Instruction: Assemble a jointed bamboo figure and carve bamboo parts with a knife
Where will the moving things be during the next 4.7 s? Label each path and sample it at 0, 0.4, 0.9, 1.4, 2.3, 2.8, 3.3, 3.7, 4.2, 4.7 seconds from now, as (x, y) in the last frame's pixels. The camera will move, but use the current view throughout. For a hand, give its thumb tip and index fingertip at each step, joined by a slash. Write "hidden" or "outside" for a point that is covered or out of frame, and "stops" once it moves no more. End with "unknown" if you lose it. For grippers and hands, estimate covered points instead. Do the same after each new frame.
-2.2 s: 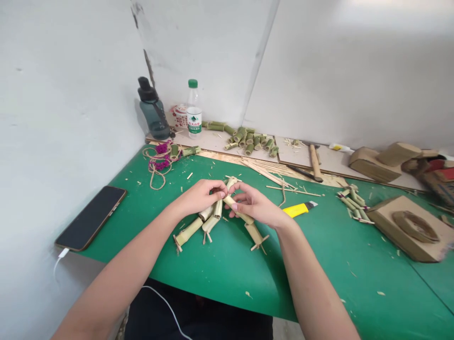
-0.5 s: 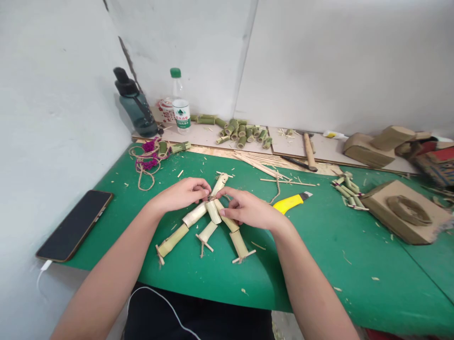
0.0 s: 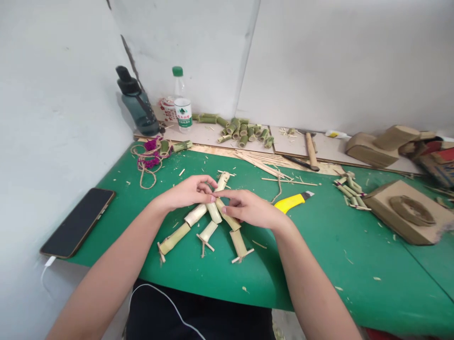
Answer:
left hand: (216, 201)/(218, 190) (214, 198)/(217, 193) (217, 196)/(217, 188) (219, 195)/(220, 198) (224, 190)/(221, 192) (225, 189)/(219, 187) (222, 189)/(220, 188) (216, 199)/(221, 190) (215, 191)/(219, 183) (217, 189)/(222, 187)
right hand: (222, 209)/(211, 196) (221, 211)/(212, 190) (223, 213)/(216, 198) (250, 183)/(251, 177) (240, 180)/(235, 179) (230, 189)/(226, 190) (226, 196)/(223, 195) (222, 197)/(220, 196) (228, 184)/(222, 184) (221, 188)/(223, 192)

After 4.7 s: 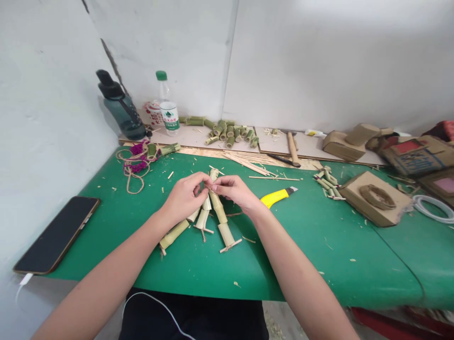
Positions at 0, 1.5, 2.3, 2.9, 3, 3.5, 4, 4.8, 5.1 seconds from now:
left hand: (206, 189)/(211, 187) (208, 192)/(211, 182) (206, 192)/(212, 187) (211, 185)/(213, 187) (212, 185)/(213, 186) (216, 191)/(214, 191) stops
right hand: (209, 188)/(212, 192) (208, 183)/(212, 187) (213, 178)/(216, 182) (220, 185)/(223, 171) (219, 181)/(224, 171) (216, 179)/(219, 175) (219, 180)/(220, 176) (214, 179)/(220, 175) (214, 179)/(218, 174)

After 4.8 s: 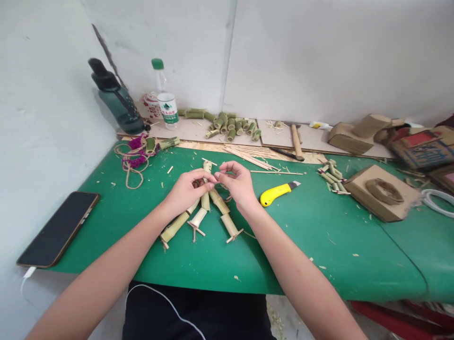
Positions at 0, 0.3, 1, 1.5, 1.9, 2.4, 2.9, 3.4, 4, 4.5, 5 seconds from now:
left hand: (214, 184)/(216, 184) (213, 183)/(210, 176) (211, 179)/(209, 177) (211, 182)/(209, 181) (214, 183)/(208, 178) (213, 182)/(208, 178) (212, 178)/(207, 176) (209, 184)/(206, 182) (206, 183)/(206, 184) (203, 183)/(203, 185) (200, 184)/(199, 186)
right hand: (214, 174)/(220, 169) (213, 174)/(219, 169) (212, 177)/(216, 167) (215, 176)/(216, 168) (214, 178)/(211, 178) (211, 181)/(207, 178) (209, 178)/(208, 172) (210, 178)/(213, 172) (216, 167)/(218, 178) (222, 166)/(219, 171) (213, 177)/(212, 175)

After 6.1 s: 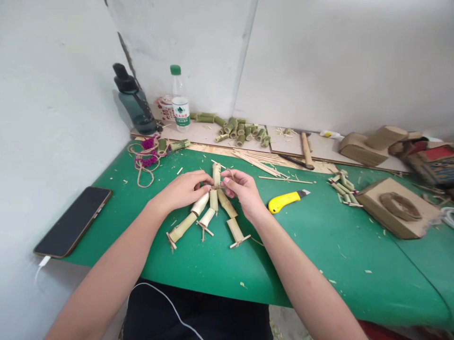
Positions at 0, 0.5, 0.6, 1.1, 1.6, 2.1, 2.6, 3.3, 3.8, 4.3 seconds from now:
jointed bamboo figure strung with twine: (214, 201) (212, 200) (212, 200) (212, 198) (214, 199) (212, 197) (208, 194) (206, 206) (204, 209) (209, 195)
left hand: (209, 187)/(214, 187) (208, 182)/(208, 188) (208, 182)/(207, 188) (208, 181)/(208, 187) (210, 182)/(208, 189) (209, 181)/(206, 188) (206, 176)/(204, 183) (225, 191)/(225, 191) (226, 197)/(224, 195) (211, 197)/(209, 178)
right hand: (223, 179)/(221, 176) (227, 181)/(226, 179) (228, 182)/(226, 179) (230, 179)/(228, 177) (231, 180)/(228, 177) (232, 174)/(229, 169) (303, 156)/(298, 153) (237, 169)/(228, 177) (247, 167)/(223, 177) (266, 163)/(251, 160)

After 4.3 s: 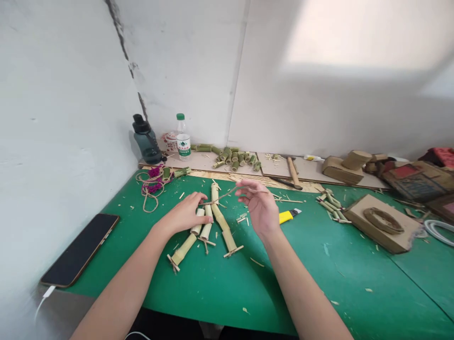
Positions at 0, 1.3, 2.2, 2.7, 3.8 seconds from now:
left hand: (211, 218)/(208, 201) (205, 216)/(205, 206) (200, 217)/(208, 207) (204, 216)/(206, 204) (201, 205)/(200, 201)
right hand: (254, 185)/(242, 184) (221, 211)/(215, 200) (226, 218)/(217, 204) (227, 211)/(221, 202) (221, 225)/(202, 219)

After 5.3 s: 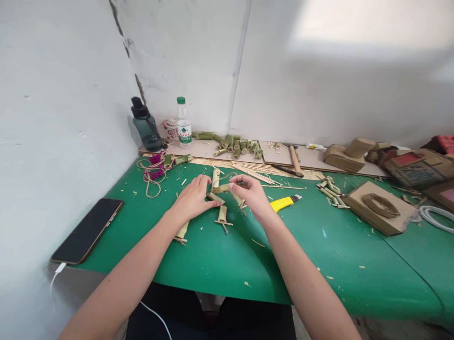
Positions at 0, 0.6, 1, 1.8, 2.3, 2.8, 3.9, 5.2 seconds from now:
jointed bamboo figure strung with twine: (215, 199) (207, 203) (206, 203) (206, 203) (206, 205) (208, 202) (224, 210) (226, 209)
left hand: (220, 203)/(211, 187) (213, 196)/(216, 192) (210, 204)/(210, 186) (213, 200)/(212, 184) (212, 199)/(213, 194) (210, 195)/(206, 189) (220, 216)/(225, 197) (232, 262)/(232, 218)
right hand: (228, 184)/(229, 183) (217, 203)/(211, 204) (230, 202)/(223, 198) (228, 198)/(226, 197) (244, 178)/(238, 172) (233, 189)/(229, 170) (248, 199)/(231, 190) (246, 187)/(234, 182)

